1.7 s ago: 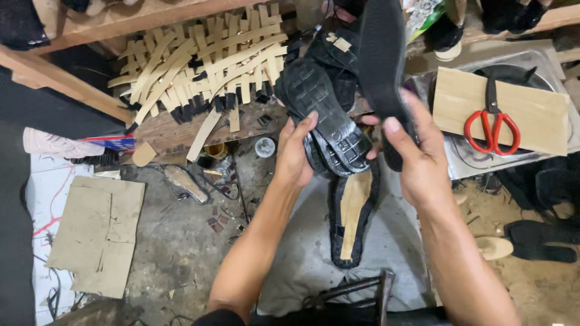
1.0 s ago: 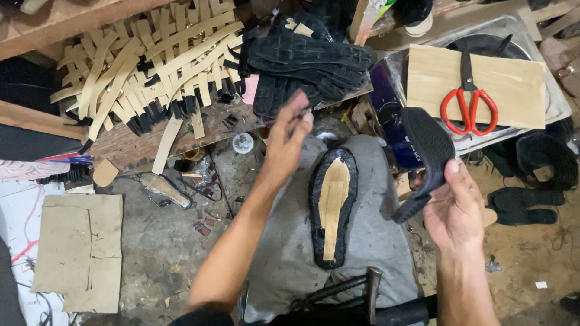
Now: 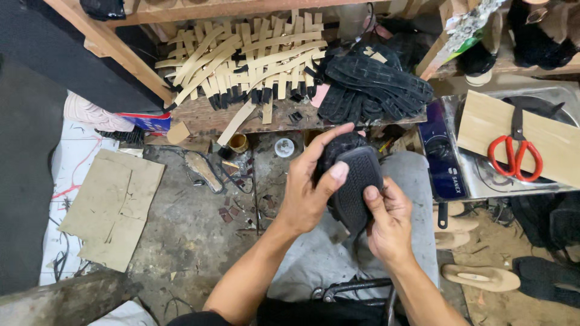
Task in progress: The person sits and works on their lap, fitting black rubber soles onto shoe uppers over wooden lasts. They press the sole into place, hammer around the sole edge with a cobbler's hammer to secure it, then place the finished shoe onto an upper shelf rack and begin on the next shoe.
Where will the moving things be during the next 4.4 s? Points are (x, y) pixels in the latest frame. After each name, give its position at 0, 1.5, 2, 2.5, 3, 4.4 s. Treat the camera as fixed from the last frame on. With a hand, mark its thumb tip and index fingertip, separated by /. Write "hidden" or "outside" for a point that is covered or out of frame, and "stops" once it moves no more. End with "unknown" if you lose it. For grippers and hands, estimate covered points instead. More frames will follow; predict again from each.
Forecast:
black rubber sole: (357, 190) (322, 181) (302, 181) (301, 179) (293, 173) (364, 265)
black shoe upper on wooden last: (339, 177) (312, 166) (306, 171) (304, 171) (296, 168) (355, 249)
left hand: (344, 169)/(346, 129) (319, 143)/(322, 126) (284, 135)/(289, 122) (282, 136)/(286, 125) (295, 163)/(286, 143) (338, 287)/(332, 263)
right hand: (371, 191)/(364, 185) (335, 181)/(329, 180) (316, 200)/(318, 219) (316, 189)/(323, 208) (316, 191)/(321, 206) (373, 250)/(401, 217)

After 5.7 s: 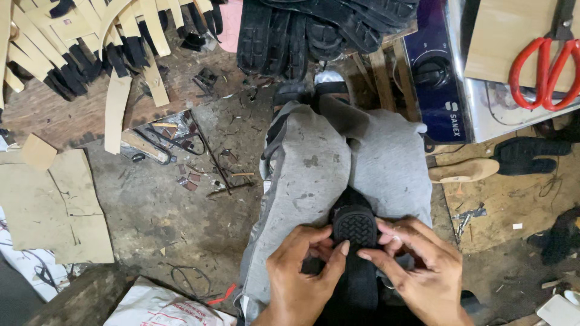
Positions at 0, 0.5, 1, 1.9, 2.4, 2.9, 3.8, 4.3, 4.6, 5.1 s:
black rubber sole: (356, 252) (367, 304) outside outside outside outside (325, 236) (317, 232) (332, 241) (352, 236)
black shoe upper on wooden last: (352, 237) (357, 283) (373, 310) outside (419, 316) (370, 317) (324, 219) (314, 215) (324, 225) (343, 218)
left hand: (343, 245)/(328, 231) (384, 291)/(359, 221) outside/(380, 258) outside outside outside (311, 239)/(295, 212) (308, 234)/(290, 208) (304, 246)/(289, 223) (344, 241)/(333, 207)
right hand: (362, 252)/(380, 217) (383, 296)/(384, 230) (400, 316)/(396, 294) outside (429, 307)/(468, 310) (392, 314)/outside (325, 233)/(334, 221) (315, 229)/(332, 198) (354, 237)/(368, 222) (364, 236)/(375, 223)

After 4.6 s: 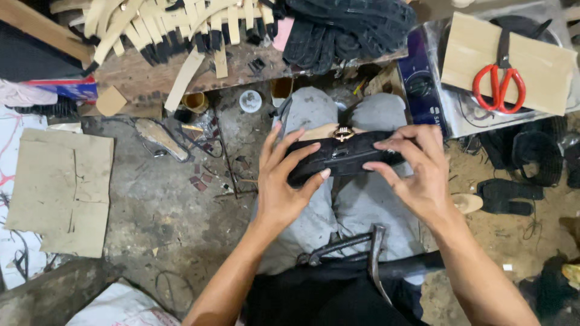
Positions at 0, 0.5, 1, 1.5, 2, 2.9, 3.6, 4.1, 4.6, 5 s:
black rubber sole: (349, 167) (363, 168) (357, 174) (363, 177) (362, 184) (357, 181) (374, 191) (360, 190) (358, 198) (357, 182)
black shoe upper on wooden last: (344, 152) (358, 152) (345, 160) (352, 165) (350, 168) (358, 159) (380, 167) (372, 161) (373, 167) (363, 160)
left hand: (325, 175)/(318, 146) (357, 172)/(351, 144) (373, 185)/(376, 146) (375, 182)/(376, 155) (372, 193)/(381, 155) (365, 187)/(366, 140) (396, 198)/(396, 169) (370, 193)/(378, 170) (369, 201)/(371, 174) (348, 189)/(345, 164)
right hand: (365, 168)/(378, 144) (372, 171)/(382, 152) (385, 176)/(399, 163) (385, 183)/(391, 150) (394, 182)/(389, 161) (366, 179)/(383, 154) (390, 187)/(402, 184) (367, 194)/(392, 171) (368, 194)/(386, 191) (352, 193)/(375, 170)

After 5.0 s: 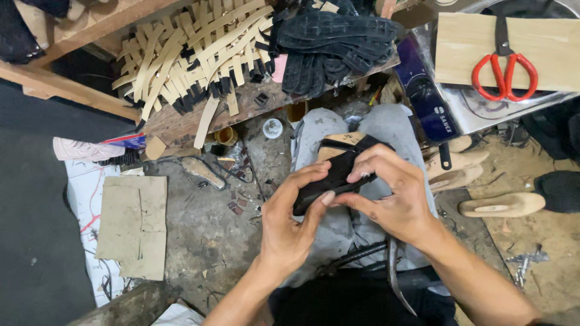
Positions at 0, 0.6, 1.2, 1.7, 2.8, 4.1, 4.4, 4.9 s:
black rubber sole: (340, 189) (321, 188) (349, 176) (354, 174) (346, 168) (336, 172) (333, 178) (326, 184)
black shoe upper on wooden last: (343, 168) (325, 169) (345, 158) (349, 158) (344, 152) (337, 154) (334, 161) (329, 165)
left hand: (332, 197)/(323, 174) (307, 192)/(301, 172) (338, 192)/(333, 178) (343, 183)/(334, 178) (343, 176)/(333, 170) (331, 178)/(314, 155) (319, 182)/(307, 159) (299, 185)/(299, 163)
right hand: (341, 200)/(356, 177) (313, 194)/(328, 159) (379, 183)/(385, 161) (376, 178)/(386, 161) (360, 169)/(363, 154) (342, 175)/(344, 156) (338, 180)/(344, 160) (337, 181)/(344, 160)

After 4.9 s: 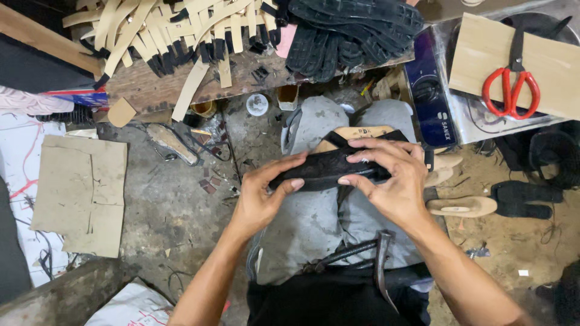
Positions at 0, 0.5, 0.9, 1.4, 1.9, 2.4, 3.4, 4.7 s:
black rubber sole: (331, 183) (342, 175) (355, 177) (373, 170) (376, 162) (344, 178) (322, 160) (345, 177)
black shoe upper on wooden last: (337, 163) (347, 157) (353, 160) (358, 156) (357, 147) (343, 161) (325, 155) (338, 176)
cobbler's hammer with black handle: (386, 273) (386, 273) (386, 273) (386, 273) (386, 273) (386, 273) (386, 273) (441, 272)
left hand: (302, 180)/(304, 156) (333, 181)/(327, 154) (340, 183)/(342, 148) (369, 173)/(365, 148) (369, 164)/(366, 135) (338, 183)/(329, 148) (271, 123)/(279, 97) (316, 101)/(355, 96)
right hand: (343, 181)/(353, 160) (345, 182)/(358, 143) (359, 192)/(372, 149) (384, 177)/(397, 150) (379, 161)/(396, 123) (342, 188)/(338, 135) (341, 168)/(333, 130) (418, 254)/(432, 229)

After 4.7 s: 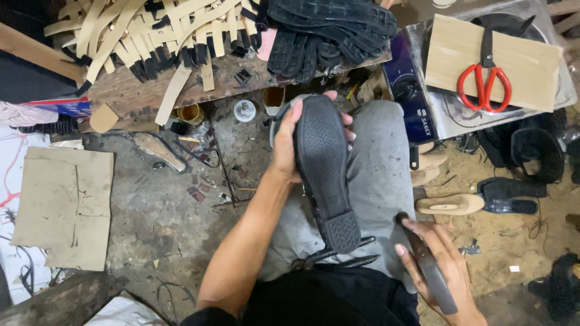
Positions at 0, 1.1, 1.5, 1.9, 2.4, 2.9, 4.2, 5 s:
black rubber sole: (326, 172) (323, 170) (309, 156) (343, 189) (355, 204) (357, 197) (361, 188) (366, 201)
black shoe upper on wooden last: (320, 172) (305, 183) (293, 172) (321, 201) (332, 211) (336, 205) (339, 198) (341, 214)
cobbler's hammer with black handle: (426, 264) (378, 278) (371, 285) (424, 302) (405, 222) (403, 207) (405, 176) (421, 135)
left hand: (294, 98)/(333, 93) (311, 107)/(318, 124) (275, 82)/(285, 102) (337, 123)/(342, 143) (342, 129)/(357, 160) (343, 128)/(360, 163) (345, 128)/(364, 163) (352, 130)/(368, 157)
right hand: (403, 247)/(415, 222) (369, 276)/(339, 235) (363, 287)/(336, 262) (395, 306)/(371, 266) (401, 210)/(389, 197) (390, 197)/(384, 189) (389, 166)/(381, 160) (384, 155)/(375, 149)

